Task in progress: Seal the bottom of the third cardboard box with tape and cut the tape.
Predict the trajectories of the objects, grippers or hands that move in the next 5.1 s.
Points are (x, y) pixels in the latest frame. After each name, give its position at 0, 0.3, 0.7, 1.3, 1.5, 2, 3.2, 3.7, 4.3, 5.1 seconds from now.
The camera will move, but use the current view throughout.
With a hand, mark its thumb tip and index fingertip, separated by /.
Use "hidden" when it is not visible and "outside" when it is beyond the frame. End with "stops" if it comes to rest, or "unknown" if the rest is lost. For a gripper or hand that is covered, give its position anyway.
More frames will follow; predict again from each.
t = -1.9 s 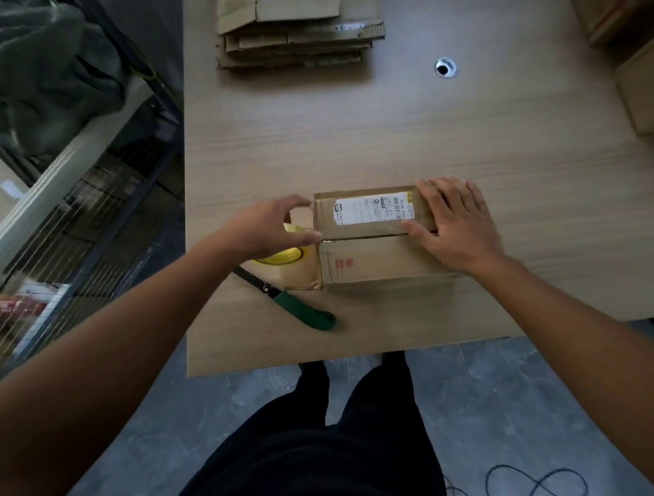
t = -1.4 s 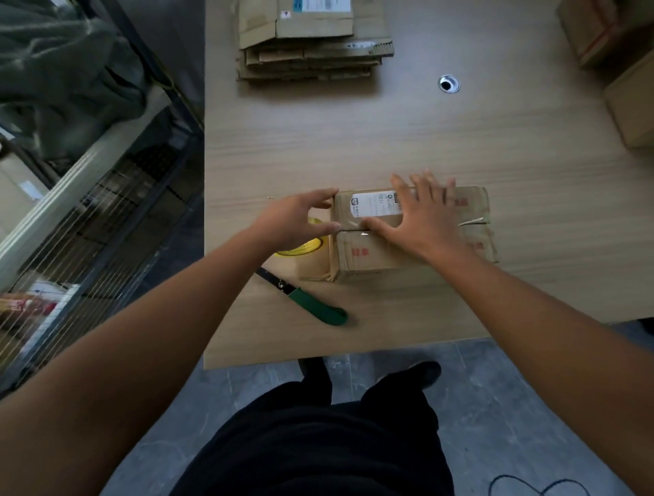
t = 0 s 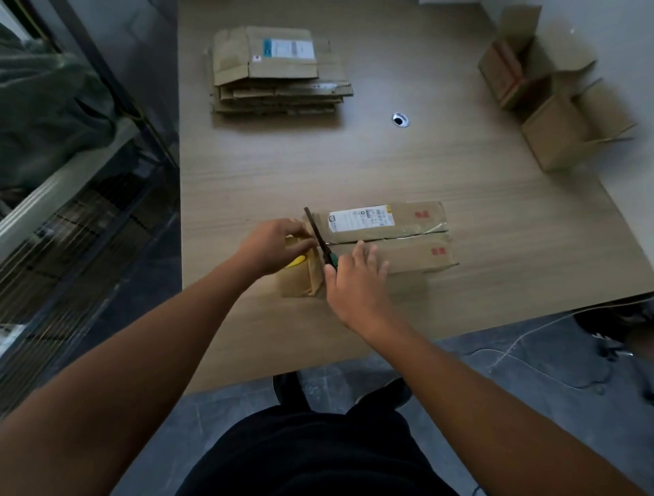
long cardboard box with white label and red print: (380, 240) (378, 240) (378, 240) (386, 243) (388, 248) (359, 242) (359, 242) (359, 242) (366, 255) (370, 250)
yellow tape roll: (292, 257) (274, 249) (272, 249) (298, 227) (306, 245) (325, 355) (318, 153) (301, 184) (307, 195) (319, 187)
green-handled knife: (327, 254) (327, 260) (323, 267) (365, 266) (396, 279) (435, 246) (461, 164) (404, 196) (360, 208) (394, 177)
left hand: (312, 243)/(307, 240) (293, 252)/(288, 242) (295, 252)/(287, 252) (316, 246)/(307, 231) (329, 263)/(313, 247) (334, 328)/(339, 331) (363, 144)/(345, 142) (336, 169)/(323, 175) (322, 181)/(324, 177) (329, 167)/(336, 170)
right hand: (330, 262)/(343, 260) (326, 263)/(339, 267) (323, 264)/(337, 267) (336, 277)/(362, 279) (356, 284)/(384, 287) (423, 268)/(428, 267) (439, 171)/(439, 178) (389, 188)/(389, 201) (351, 194)/(360, 211) (379, 171)/(375, 194)

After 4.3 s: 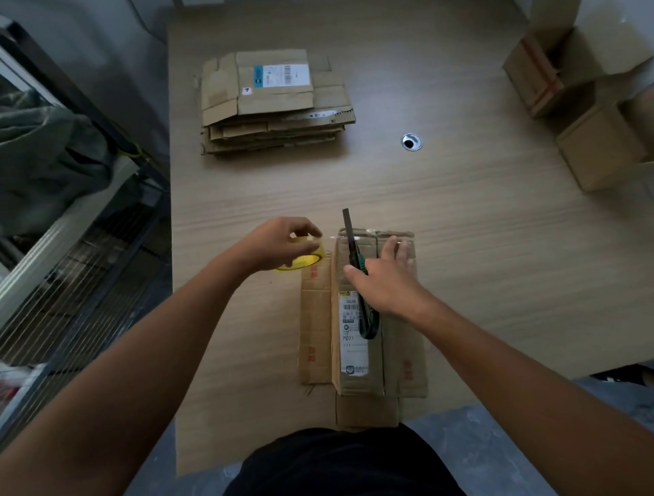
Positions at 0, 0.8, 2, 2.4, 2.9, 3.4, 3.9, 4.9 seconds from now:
long cardboard box with white label and red print: (370, 317) (373, 318) (376, 310) (376, 310) (376, 310) (371, 312) (373, 315) (354, 341)
yellow tape roll: (299, 258) (305, 268) (408, 492) (316, 371) (323, 366) hidden hidden (180, 416)
green-handled knife: (359, 274) (392, 248) (552, 375) (457, 336) (451, 323) (365, 384) (362, 398) (263, 359)
left hand: (315, 242)/(318, 234) (315, 245)/(324, 249) outside/(440, 462) (370, 367)/(344, 341) (355, 364)/(340, 343) (316, 370)/(315, 353) (293, 400)/(287, 395) (226, 434)/(209, 395)
right hand: (347, 262)/(360, 273) (374, 250)/(372, 270) (551, 432)/(550, 455) (449, 365)/(448, 376) (446, 347)/(452, 351) (353, 400)/(364, 411) (349, 421)/(364, 434) (251, 403)/(267, 367)

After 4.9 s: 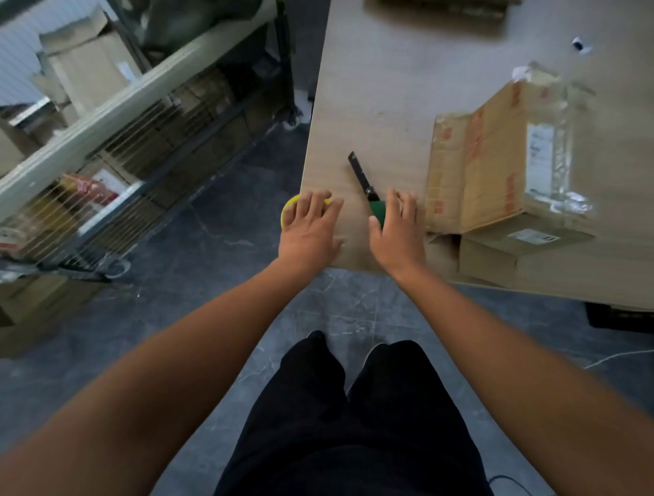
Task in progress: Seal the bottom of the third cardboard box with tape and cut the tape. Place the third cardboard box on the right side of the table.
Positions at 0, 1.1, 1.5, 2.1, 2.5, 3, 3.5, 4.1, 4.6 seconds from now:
long cardboard box with white label and red print: (516, 169) (516, 162) (500, 171) (493, 188) (625, 91) (543, 183) (524, 188) (512, 201) (493, 219)
green-handled knife: (375, 202) (359, 198) stops
left hand: (342, 238)/(339, 196) (522, 155)/(501, 132) (534, 74)/(513, 50) (529, 38)/(503, 99) outside (584, 213)/(571, 215) (573, 223)/(554, 207) (571, 248)/(525, 183) (588, 146)/(592, 98)
right hand: (374, 217)/(395, 193) (562, 173)/(574, 160) (601, 129)/(583, 136) (593, 67)/(553, 104) outside outside (649, 260)/(642, 237) (580, 279)/(650, 228) (586, 277)/(590, 242)

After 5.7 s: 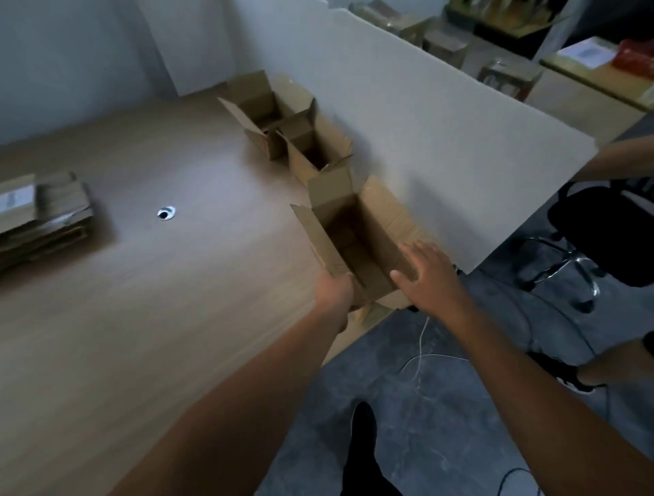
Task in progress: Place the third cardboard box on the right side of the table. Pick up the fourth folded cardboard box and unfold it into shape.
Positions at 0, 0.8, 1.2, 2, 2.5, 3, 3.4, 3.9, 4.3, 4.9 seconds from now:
long cardboard box with white label and red print: (363, 245) (387, 233) stops
small cardboard box with blue and white label: (15, 205) (15, 205) (15, 205) outside (132, 328) (163, 352) (161, 351) (151, 354) (151, 356) (170, 374)
left hand: (348, 277)/(349, 268) (165, 222)/(142, 208) outside outside (6, 365)/(70, 366) (111, 396)/(89, 344) (104, 369)/(95, 350) (54, 364)/(57, 377) (85, 381)/(66, 362) (136, 412)/(104, 392)
right hand: (394, 270)/(401, 243) (190, 206)/(196, 180) (5, 219)/(23, 193) outside (146, 295)/(143, 284) (179, 339)/(164, 297) (154, 320)/(169, 300) (163, 343)/(153, 326) (156, 343)/(147, 293) (157, 318)/(165, 311)

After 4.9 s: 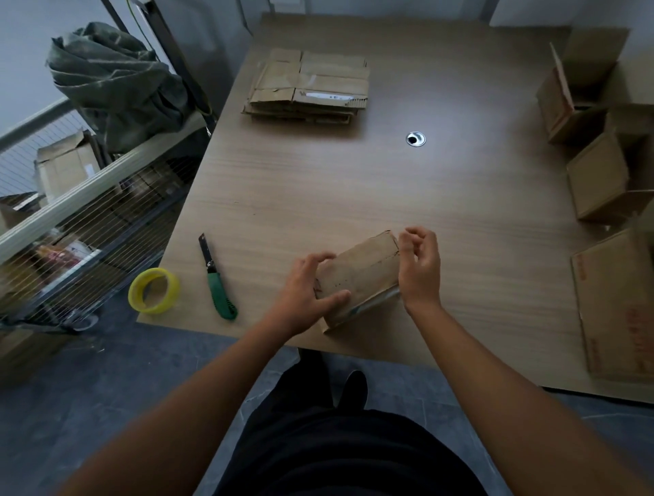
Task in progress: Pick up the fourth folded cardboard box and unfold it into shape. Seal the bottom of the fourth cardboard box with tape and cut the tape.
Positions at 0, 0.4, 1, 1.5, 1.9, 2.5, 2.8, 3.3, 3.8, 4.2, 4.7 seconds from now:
small cardboard box with blue and white label: (360, 278) (362, 304) (356, 291) (334, 283) (294, 282) (283, 295) (293, 279) (307, 286) (316, 275) (316, 273) (308, 278)
yellow tape roll: (153, 290) (153, 290) (153, 290) (153, 290) (152, 289) (175, 281) (233, 256) (273, 257) stops
left hand: (349, 294)/(337, 262) (364, 311)/(344, 284) (360, 286)/(338, 259) (301, 288)/(311, 279) (149, 318)/(152, 296) (166, 308)/(170, 299) (238, 283)/(238, 268) (295, 285)/(282, 263) (295, 286)/(277, 263) (295, 285)/(275, 272) (293, 283)/(279, 270)
right hand: (400, 234)/(405, 233) (377, 280)/(394, 270) (375, 252)/(388, 253) (328, 289)/(342, 256) (293, 284)/(314, 255) (269, 297)/(305, 265) (290, 265)/(307, 243) (301, 264)/(302, 256) (360, 244)/(361, 248) (345, 247)/(349, 254) (313, 248)/(308, 235)

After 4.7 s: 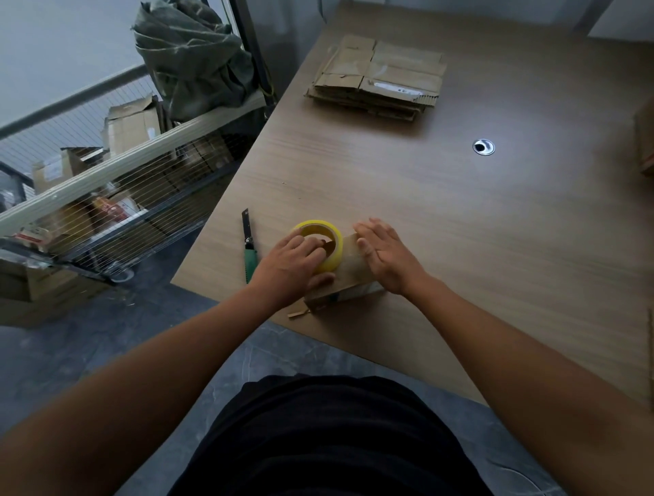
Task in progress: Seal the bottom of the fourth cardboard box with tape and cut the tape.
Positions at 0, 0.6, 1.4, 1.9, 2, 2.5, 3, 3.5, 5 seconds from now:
small cardboard box with blue and white label: (347, 272) (331, 268) (335, 254) (341, 250) (342, 250) (341, 256) (334, 246) (335, 245) (305, 232)
yellow tape roll: (317, 245) (271, 267) (278, 252) (285, 242) (288, 244) (292, 244) (275, 254) (269, 255) (237, 270)
green-handled knife: (249, 252) (249, 252) (249, 252) (249, 252) (250, 256) (280, 326) (313, 246) (301, 259) (329, 241)
left hand: (331, 275)/(319, 258) (300, 245)/(287, 242) (302, 238)/(293, 226) (305, 232)/(311, 211) (306, 234)/(312, 218) (310, 235)/(317, 223) (293, 241)/(301, 241) (294, 240)/(293, 241) (253, 247)/(266, 261)
right hand: (359, 242)/(355, 227) (352, 243)/(358, 231) (362, 236)/(371, 225) (231, 287)/(260, 271) (234, 284)/(256, 273) (279, 343)/(282, 341) (303, 254)/(323, 267) (293, 257)/(313, 279) (309, 255)/(326, 251)

